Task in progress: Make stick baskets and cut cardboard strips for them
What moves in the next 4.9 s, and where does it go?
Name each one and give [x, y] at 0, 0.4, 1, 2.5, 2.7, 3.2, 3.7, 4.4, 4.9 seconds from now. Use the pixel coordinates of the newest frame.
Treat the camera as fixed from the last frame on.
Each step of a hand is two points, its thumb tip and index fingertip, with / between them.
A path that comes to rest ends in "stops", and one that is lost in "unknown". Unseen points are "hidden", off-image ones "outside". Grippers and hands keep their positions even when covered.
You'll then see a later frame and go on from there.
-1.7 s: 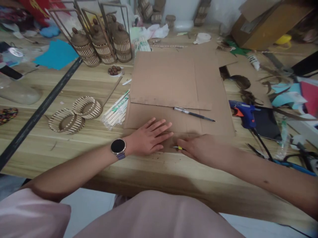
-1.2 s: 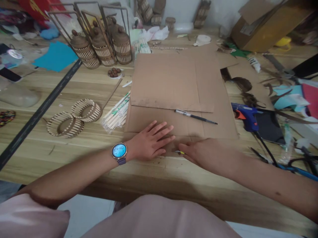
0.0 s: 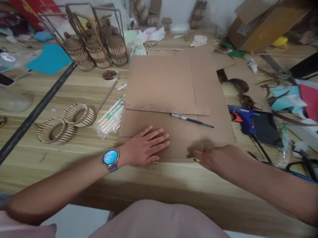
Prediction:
yellow and black utility knife: [198, 159] [210, 152] [172, 157] [172, 157] [178, 158] [195, 157] [187, 155] [164, 157] [164, 157]
left hand: [159, 158]/[169, 143] [161, 150]/[171, 139] [163, 145]/[168, 135] [164, 148]/[169, 136] [164, 148]/[168, 136] [164, 147]/[169, 136] [161, 138]/[169, 133] [154, 136]/[164, 134] [156, 135]/[161, 128]
right hand: [208, 156]/[196, 156] [201, 155]/[193, 151] [173, 158]/[176, 157] [190, 158]/[176, 158] [195, 156]/[182, 156] [195, 156]/[195, 157] [184, 157]/[187, 156] [168, 156]/[170, 157] [172, 155]/[170, 157]

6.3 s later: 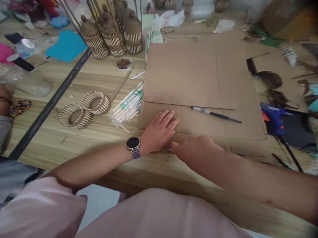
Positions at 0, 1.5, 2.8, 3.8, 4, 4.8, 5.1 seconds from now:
yellow and black utility knife: hidden [171, 150] [170, 150] [181, 147] [162, 148] stops
left hand: [173, 131]/[177, 121] [167, 135]/[173, 128] stops

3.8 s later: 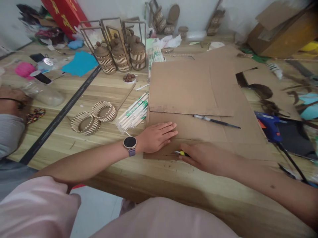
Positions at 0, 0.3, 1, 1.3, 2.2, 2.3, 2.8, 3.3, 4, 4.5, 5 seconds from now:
yellow and black utility knife: [183, 153] [165, 153] [164, 155] [164, 155] [163, 156] [165, 157] [177, 158] [171, 156] [162, 156] [159, 157] [176, 158]
right hand: [182, 156]/[185, 157] [165, 156]/[168, 152] [166, 156]/[167, 152] [169, 156]/[167, 151] [181, 163]/[164, 149] [184, 163]/[167, 151] [187, 157]/[184, 158] [173, 158]/[175, 154] [169, 155]/[165, 148] [172, 160]/[162, 149] [185, 158]/[181, 157]

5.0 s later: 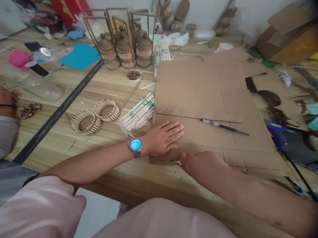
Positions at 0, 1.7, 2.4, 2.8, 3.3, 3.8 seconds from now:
yellow and black utility knife: [181, 163] hidden [169, 162] [161, 159] [158, 161] hidden

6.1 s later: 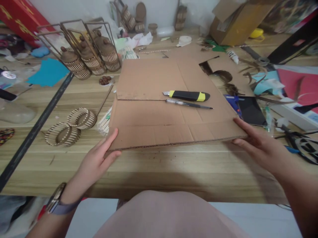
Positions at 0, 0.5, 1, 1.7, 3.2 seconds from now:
yellow and black utility knife: [187, 96] [187, 96] [181, 106] [197, 122] [172, 158]
large cardboard sheet: [173, 114] [168, 119] stops
left hand: [119, 149]/[117, 130] [117, 152]/[129, 143] [118, 157]/[130, 147] [126, 157]/[131, 146] [169, 151]/[176, 144]
right hand: [231, 137]/[232, 119] [221, 142]/[215, 133] [198, 116]/[194, 111] [201, 127]/[192, 127] [179, 165]/[169, 170]

